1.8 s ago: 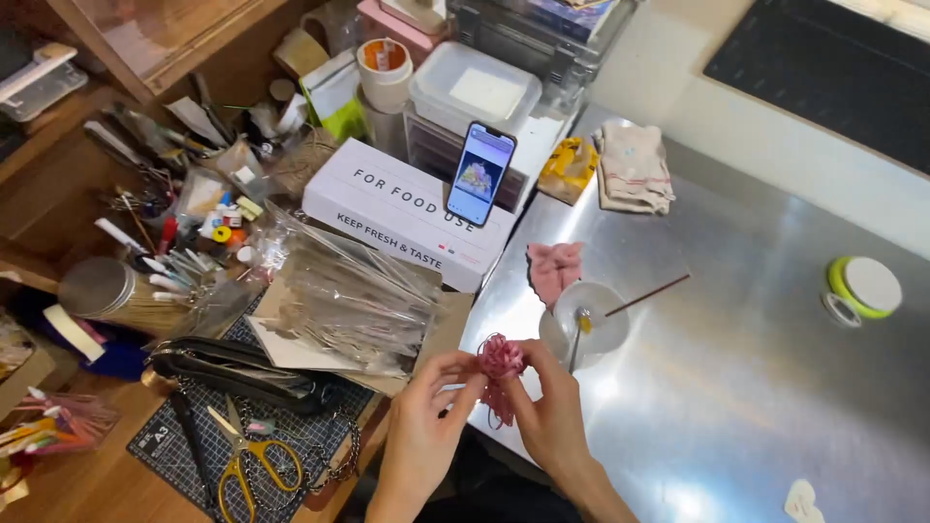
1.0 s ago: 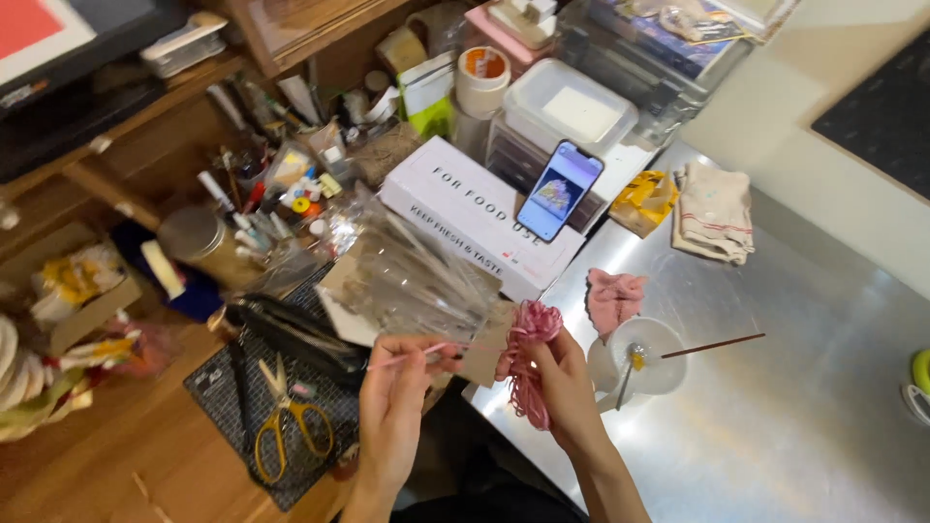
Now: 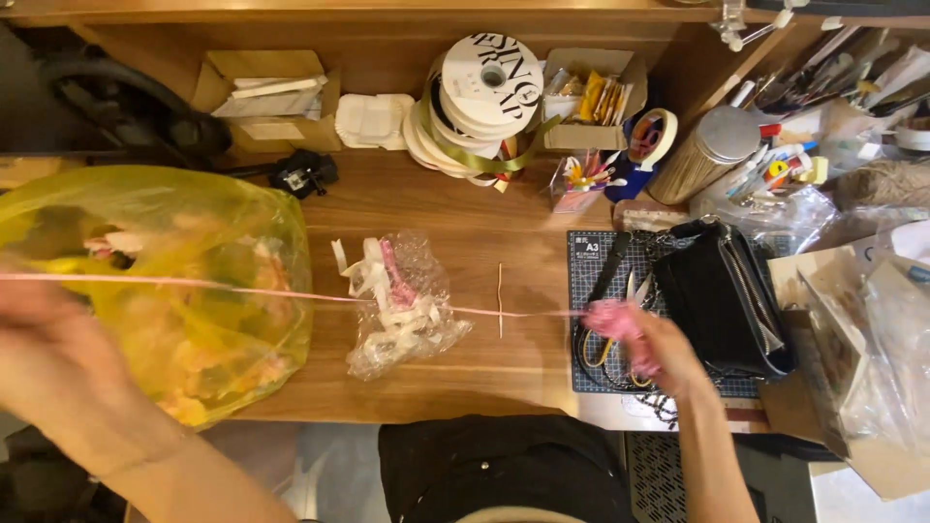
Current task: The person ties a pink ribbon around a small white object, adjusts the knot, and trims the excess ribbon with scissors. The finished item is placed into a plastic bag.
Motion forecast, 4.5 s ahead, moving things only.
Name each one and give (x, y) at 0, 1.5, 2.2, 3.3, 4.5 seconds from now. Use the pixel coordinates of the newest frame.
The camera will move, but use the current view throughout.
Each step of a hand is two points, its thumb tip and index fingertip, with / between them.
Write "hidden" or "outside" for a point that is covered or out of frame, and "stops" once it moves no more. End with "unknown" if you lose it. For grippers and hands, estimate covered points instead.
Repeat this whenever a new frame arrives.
bundle of thin pink ribbon: (616, 325) (554, 330) (540, 350) (562, 319) (488, 317)
thin wavy candle with white tip: (500, 299) (497, 306) hidden (427, 209) (449, 258)
left hand: outside (498, 288)/(506, 279) (562, 316)/(561, 255) (441, 211)/(447, 204) (458, 258)/(454, 248)
right hand: (628, 295)/(627, 332) (523, 255)/(499, 263) (561, 296)/(550, 274) (524, 339)/(507, 322) (483, 255)/(467, 247)

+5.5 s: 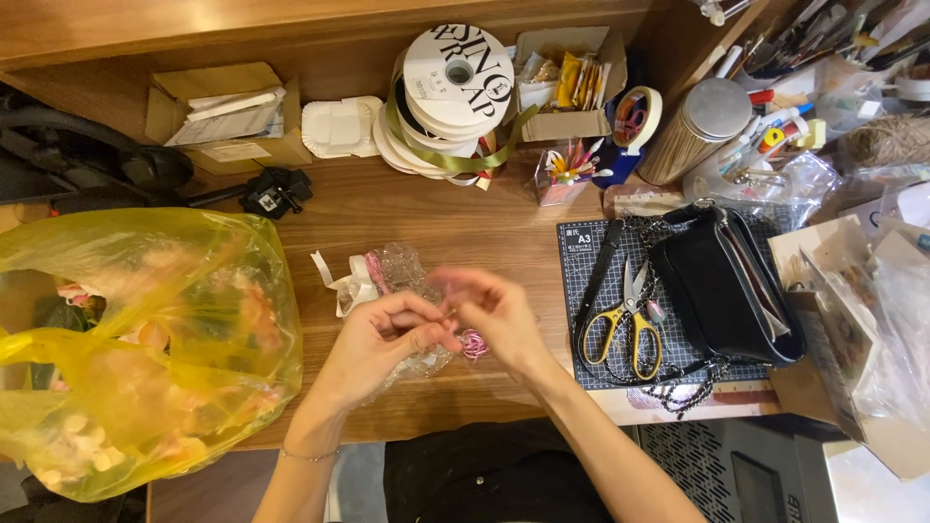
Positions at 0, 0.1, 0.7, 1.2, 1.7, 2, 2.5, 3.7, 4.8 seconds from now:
bundle of thin pink ribbon: (472, 344) (524, 331) (466, 342) (456, 338) (484, 340) (488, 340) (491, 339) (476, 345) (475, 345)
thin wavy candle with white tip: hidden hidden (415, 283) (434, 289) (439, 295) (437, 315) (497, 323) (469, 296) (458, 300)
left hand: (451, 330)/(454, 320) (436, 320)/(441, 307) (412, 301)/(423, 294) (452, 313)/(453, 308) (410, 300)/(434, 297) (385, 295)/(408, 300) (357, 310)/(380, 312) (362, 277)/(375, 295) (437, 305)/(437, 277)
right hand: (446, 303)/(436, 270) (437, 318)/(419, 297) (462, 295)/(447, 268) (475, 303)/(455, 276) (484, 288)/(459, 279) (485, 304)/(478, 293) (518, 329)/(505, 305) (465, 278)/(455, 278) (463, 297)/(456, 278)

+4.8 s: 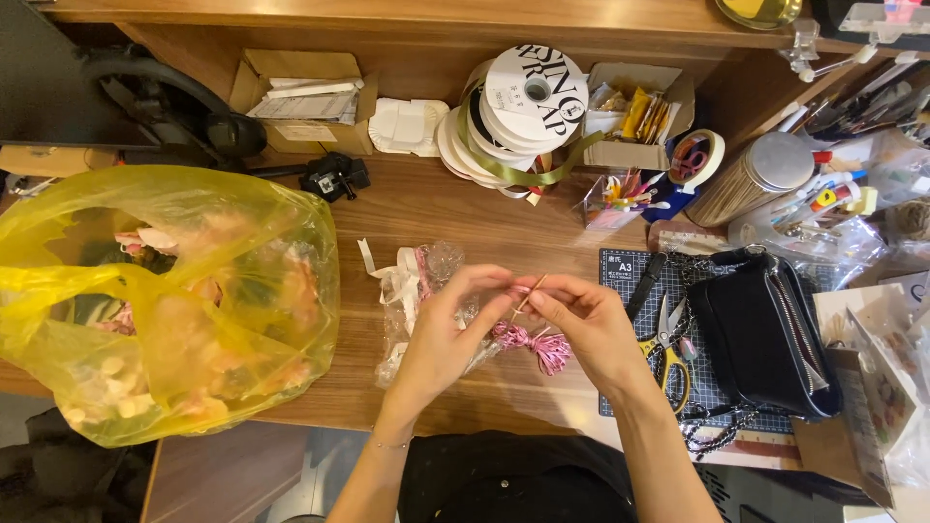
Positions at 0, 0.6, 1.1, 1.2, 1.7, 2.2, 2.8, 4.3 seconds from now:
thin wavy candle with white tip: (523, 301) (528, 310) (531, 317) (533, 318) (529, 300) (536, 302) (556, 321) hidden
left hand: (510, 301)/(513, 274) (522, 307)/(524, 299) (518, 297)/(524, 297) (510, 295)/(522, 294) (510, 281)/(515, 283) (516, 280)/(518, 278) (456, 253)/(447, 253) (526, 299)/(526, 296)
right hand: (530, 298)/(523, 280) (525, 313)/(525, 290) (517, 307)/(525, 289) (513, 314)/(525, 290) (522, 300)/(529, 276) (533, 293)/(529, 272) (554, 293)/(543, 277) (539, 295)/(540, 282)

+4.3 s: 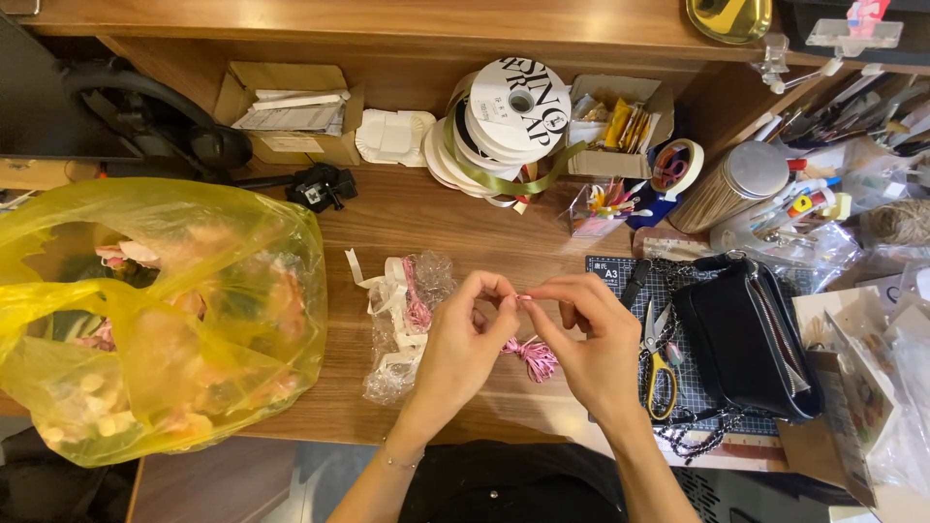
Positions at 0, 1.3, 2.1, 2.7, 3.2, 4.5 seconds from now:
bundle of thin pink ribbon: (533, 357) (531, 360) (500, 345) (530, 351) stops
thin wavy candle with white tip: hidden hidden (512, 341) (489, 373) (473, 409) hidden
left hand: (515, 307)/(515, 304) (466, 305)/(453, 260) (512, 329)/(500, 353) (496, 377)/(488, 360) (464, 372)/(468, 365) (520, 344)/(524, 340)
right hand: (527, 303)/(528, 289) (519, 302)/(509, 305) (529, 312)/(494, 336) (494, 377)/(480, 381) (517, 393)/(500, 381) (540, 326)/(538, 315)

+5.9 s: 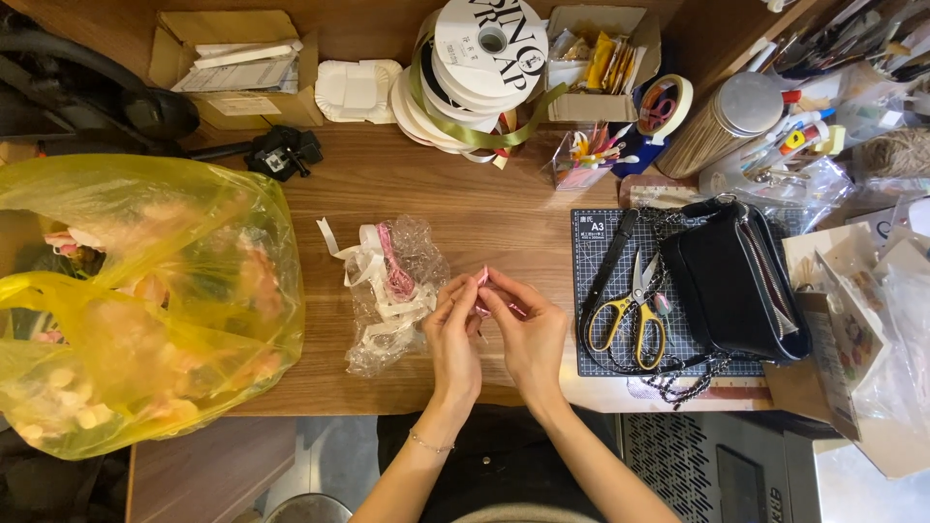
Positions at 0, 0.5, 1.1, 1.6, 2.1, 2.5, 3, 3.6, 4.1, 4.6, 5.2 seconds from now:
bundle of thin pink ribbon: (491, 302) (493, 303) (511, 311) (509, 317) (520, 318) (514, 313) (508, 314) (521, 322) (508, 316) (506, 310) (552, 262)
left hand: (477, 281)/(485, 270) (483, 278)/(492, 266) (496, 283)/(500, 269) (501, 282)/(508, 271) (501, 270)/(506, 271) (491, 267)/(495, 258) (445, 251)/(466, 250) (513, 272)/(513, 261) (518, 296)/(525, 274) (515, 290)/(521, 287) (518, 232)/(524, 264)
right hand: (479, 292)/(487, 270) (486, 288)/(480, 280) (497, 294)/(504, 281) (504, 278)/(507, 273) (599, 230)/(586, 233) (653, 230)/(638, 228) (715, 231)/(699, 226) (520, 288)/(512, 256) (537, 284)/(531, 277) (562, 280)/(554, 282) (629, 245)/(628, 252)

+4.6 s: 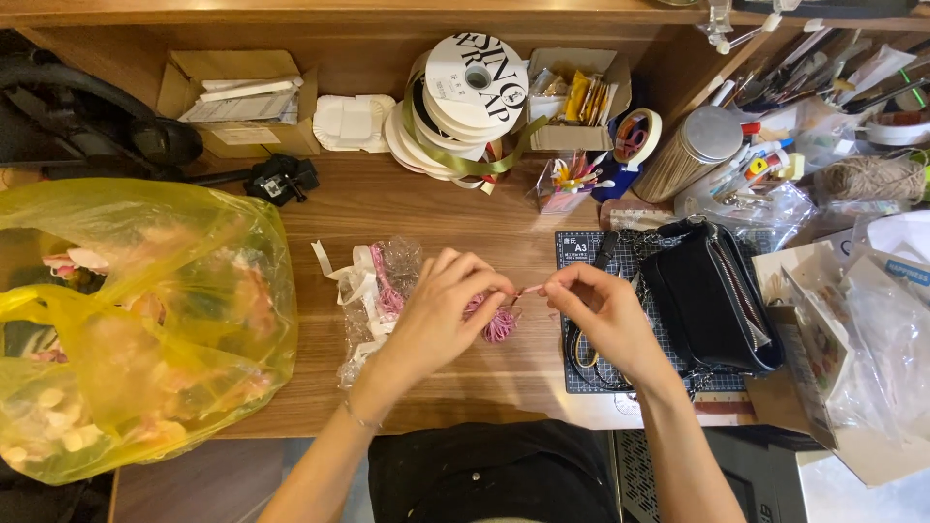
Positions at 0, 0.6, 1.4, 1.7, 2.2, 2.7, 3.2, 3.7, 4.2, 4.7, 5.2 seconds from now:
bundle of thin pink ribbon: (494, 318) (538, 275) (542, 282) (513, 311) (490, 341) (499, 333) (489, 317) (500, 307) (488, 263) (514, 296) (497, 285)
thin wavy candle with white tip: hidden (533, 313) (545, 305) hidden hidden hidden hidden hidden (476, 225) (481, 243) (486, 256)
left hand: (502, 299)/(508, 297) (505, 246)/(511, 276) (531, 277)/(518, 258) (525, 284)/(525, 278) (515, 285)/(505, 273) (501, 285)/(509, 279) (506, 277)/(496, 262) (485, 258)/(485, 250) (437, 252)/(429, 244) (527, 270)/(522, 259) (455, 231)/(445, 235)
right hand: (546, 290)/(538, 292) (608, 259)/(607, 266) (548, 275)/(545, 262) (529, 277)/(527, 269) (523, 282)/(517, 271) (516, 276)/(509, 268) (507, 279)/(501, 271) (502, 264)/(497, 255) (540, 254)/(534, 248) (534, 236)/(526, 227) (577, 352)/(614, 320)

